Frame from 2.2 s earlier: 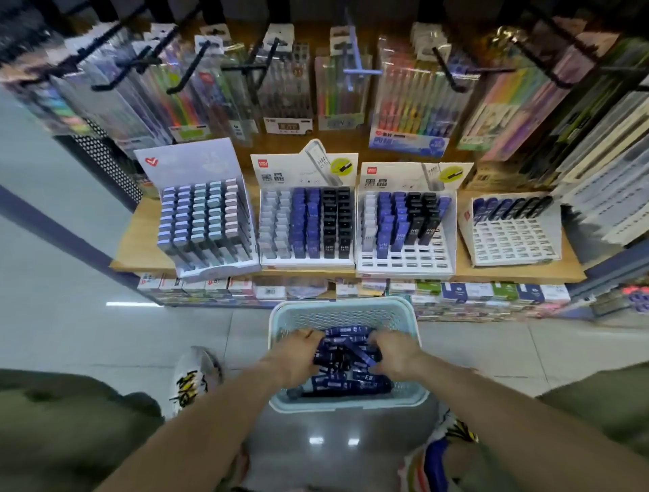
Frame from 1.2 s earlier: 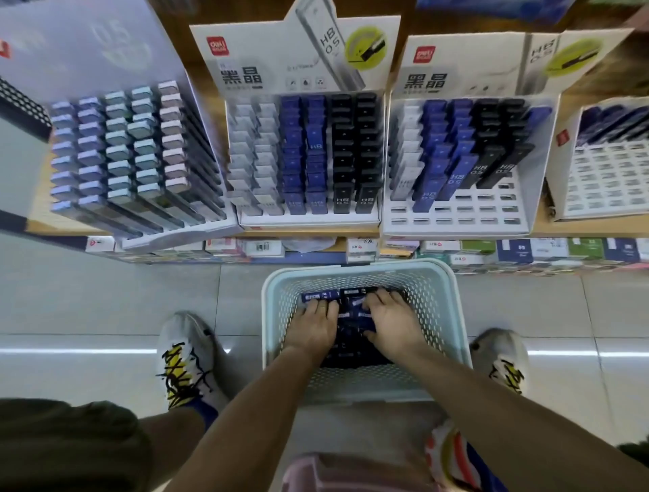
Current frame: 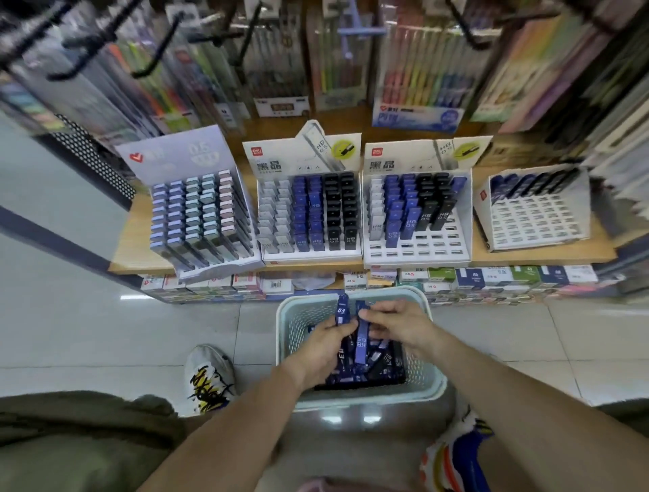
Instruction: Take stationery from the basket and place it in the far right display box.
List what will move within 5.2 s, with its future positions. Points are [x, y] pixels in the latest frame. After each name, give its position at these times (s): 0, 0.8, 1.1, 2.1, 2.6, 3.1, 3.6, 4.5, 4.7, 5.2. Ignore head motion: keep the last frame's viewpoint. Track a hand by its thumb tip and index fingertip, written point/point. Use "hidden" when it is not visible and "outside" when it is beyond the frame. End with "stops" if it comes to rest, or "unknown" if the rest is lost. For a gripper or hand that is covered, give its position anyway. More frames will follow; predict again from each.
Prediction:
bunch of blue pencil lead cases: [343, 317] [336, 250] [348, 252] [347, 251] [351, 252] [369, 253] [378, 221] [473, 229] [484, 222] [487, 222]
blue HB pencil lead case: [362, 335] [396, 228] [383, 237] [415, 220] [415, 224] hidden hidden [450, 211] stops
blue pencil lead case: hidden hidden hidden hidden hidden [388, 230] [421, 211] [552, 197] [537, 194] [518, 182]
left hand: [365, 319]/[367, 319] [348, 228]/[353, 232] [363, 228]/[375, 226] [357, 235]/[364, 237] [359, 236]/[368, 239] [386, 236]/[396, 234] [397, 195]/[409, 198] [495, 211]/[495, 218] [506, 208]/[510, 213] [508, 201]/[512, 206]
right hand: [359, 316]/[360, 313] [422, 248]/[413, 237] [387, 251]/[388, 219] [426, 212]/[423, 206] [424, 221]/[418, 215] [389, 220]/[391, 197] [451, 217]/[445, 202] [556, 190]/[565, 166] [547, 186]/[553, 167] [532, 183]/[538, 169]

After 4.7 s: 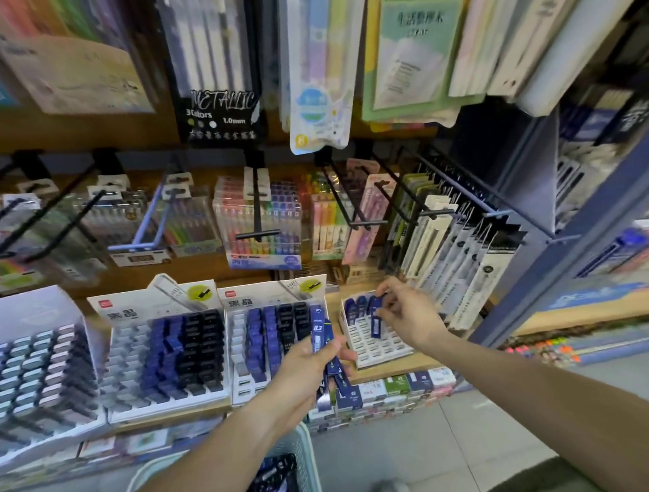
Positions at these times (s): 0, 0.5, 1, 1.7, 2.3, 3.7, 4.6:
bunch of blue pencil lead cases: [324, 355] [331, 352] [329, 356] [335, 376] [331, 370] [330, 376] [340, 375]
blue pencil lead case: [375, 318] [362, 307] [359, 310] hidden hidden [348, 315] [348, 315]
blue pencil lead case: hidden hidden hidden [338, 309] [355, 313] hidden [359, 312]
blue pencil lead case: hidden hidden hidden hidden hidden [360, 326] [375, 304]
left hand: [338, 340]/[346, 343] [343, 331]/[350, 334] [342, 340]/[349, 339] [349, 354]/[353, 361] [338, 344]/[349, 354] [355, 345]/[349, 349] [350, 345]/[343, 339]
right hand: [378, 311]/[377, 296] [371, 307]/[367, 298] [369, 307]/[364, 300] [344, 302]/[342, 288] [362, 314]/[356, 309] [372, 319]/[370, 307] [382, 310]/[377, 301]

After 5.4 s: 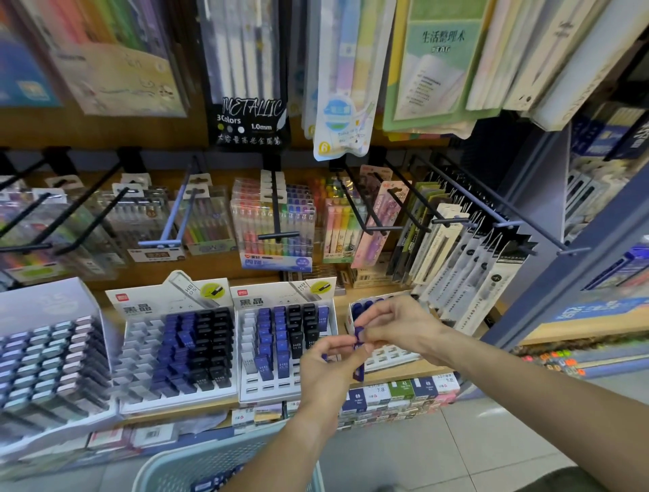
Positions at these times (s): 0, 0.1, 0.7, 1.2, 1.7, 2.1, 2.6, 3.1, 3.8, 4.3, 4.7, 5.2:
blue pencil lead case: [359, 353] [362, 343] [380, 313] [375, 314] hidden hidden hidden hidden hidden hidden hidden hidden
blue pencil lead case: [327, 358] [330, 360] [342, 386] [351, 364] [350, 336] [368, 339] [388, 312] [377, 320] hidden hidden hidden hidden
left hand: [372, 345]/[358, 337] [368, 347]/[356, 336] [334, 362]/[359, 352] [354, 348]/[348, 335] [366, 344]/[349, 334] [374, 348]/[365, 335] [353, 373]/[378, 337] [343, 370]/[356, 351] [288, 427]/[295, 394] outside outside outside/[233, 464]
right hand: [363, 340]/[359, 329] [372, 332]/[363, 320] [387, 309]/[380, 301] [378, 317]/[373, 313] [346, 344]/[350, 333] [374, 326]/[367, 315] [398, 313]/[389, 306] [385, 322]/[378, 318] [320, 418]/[317, 392] outside outside outside/[269, 460]

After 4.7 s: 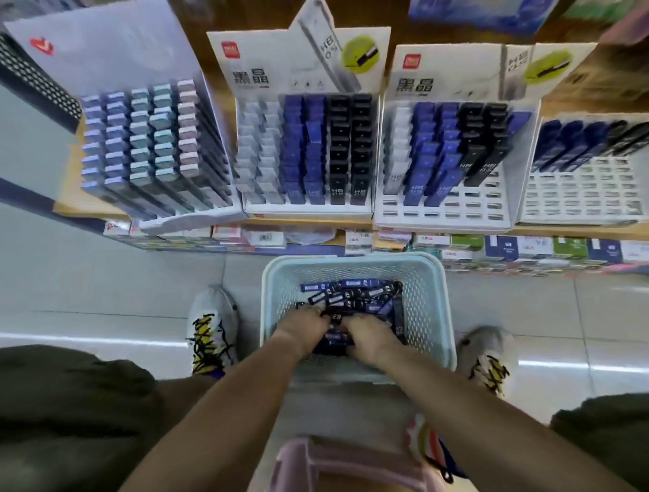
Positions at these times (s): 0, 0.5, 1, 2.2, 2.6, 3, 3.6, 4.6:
bunch of black pencil lead cases: hidden hidden hidden [357, 246] [395, 210] [429, 195] [579, 230] [587, 227]
black pencil lead case: hidden hidden hidden [438, 229] [499, 142] [546, 128] [641, 134] hidden
left hand: [311, 328]/[319, 320] [343, 314]/[341, 278] [341, 318]/[340, 294] [432, 189]/[402, 232] [484, 170]/[459, 175] [525, 149]/[492, 163] [630, 184]/[634, 187] outside/[639, 195]
right hand: [354, 345]/[345, 330] [380, 313]/[376, 282] [380, 306]/[369, 291] [445, 243]/[454, 181] [516, 140]/[528, 52] [581, 97]/[610, 31] outside [621, 176]/[618, 169]

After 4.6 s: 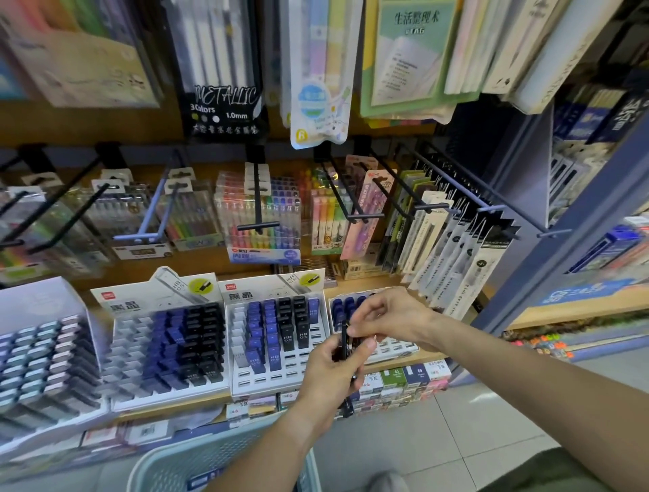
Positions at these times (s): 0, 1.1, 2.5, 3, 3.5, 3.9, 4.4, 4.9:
bunch of black pencil lead cases: [345, 370] [344, 381] [333, 355] [329, 352] [351, 386] [349, 388] [347, 385] [347, 380]
black pencil lead case: [345, 338] [394, 295] hidden hidden [385, 303] stops
black pencil lead case: hidden hidden [360, 339] [386, 307] [397, 301] stops
left hand: [374, 341]/[368, 343] [353, 347]/[363, 347] [374, 346]/[359, 345] [352, 343]/[354, 344] [352, 357]/[363, 353] [359, 351]/[361, 350] [360, 347]/[356, 348] [363, 346]/[355, 344]
right hand: [350, 336]/[354, 329] [392, 287]/[399, 282] [349, 324]/[361, 319] [393, 297]/[388, 292] [403, 291]/[398, 280] [401, 290]/[410, 295] [392, 293]/[403, 290] [397, 300]/[406, 288]

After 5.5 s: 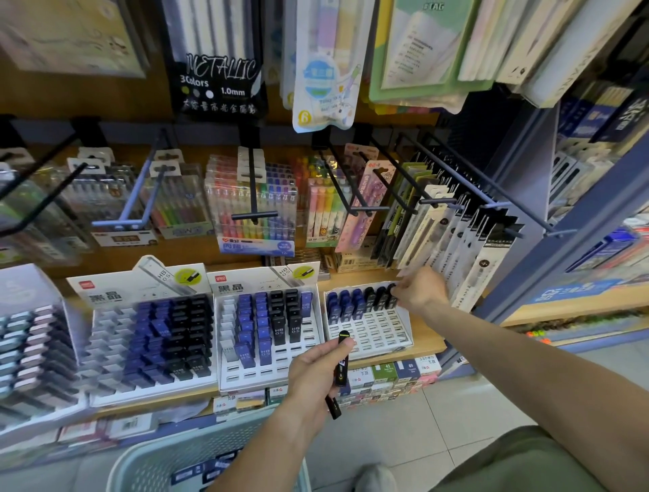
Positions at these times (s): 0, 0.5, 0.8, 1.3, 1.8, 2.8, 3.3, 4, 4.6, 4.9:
black pencil lead case: [342, 358] [345, 356] [351, 335] [384, 301] [372, 303] [371, 303] hidden hidden hidden hidden
black pencil lead case: hidden [338, 397] [337, 401] [337, 392] [342, 373] [346, 350] [355, 343] [363, 331] [365, 329] [390, 297]
left hand: [358, 341]/[347, 340] [351, 349]/[349, 336] [350, 342]/[352, 339] [335, 372]/[352, 350] [345, 365]/[341, 333] [354, 345]/[341, 332] [356, 341]/[361, 334] [367, 336]/[372, 331] [365, 333]/[375, 328] [362, 343]/[363, 320]
right hand: [392, 287]/[398, 294] [351, 334]/[351, 324] [354, 315]/[360, 314] [392, 298]/[388, 293] [380, 303]/[372, 297] [376, 304]/[373, 296] [363, 316]/[360, 309] [375, 319]/[367, 304] [373, 312]/[374, 304] [397, 291]/[396, 283]

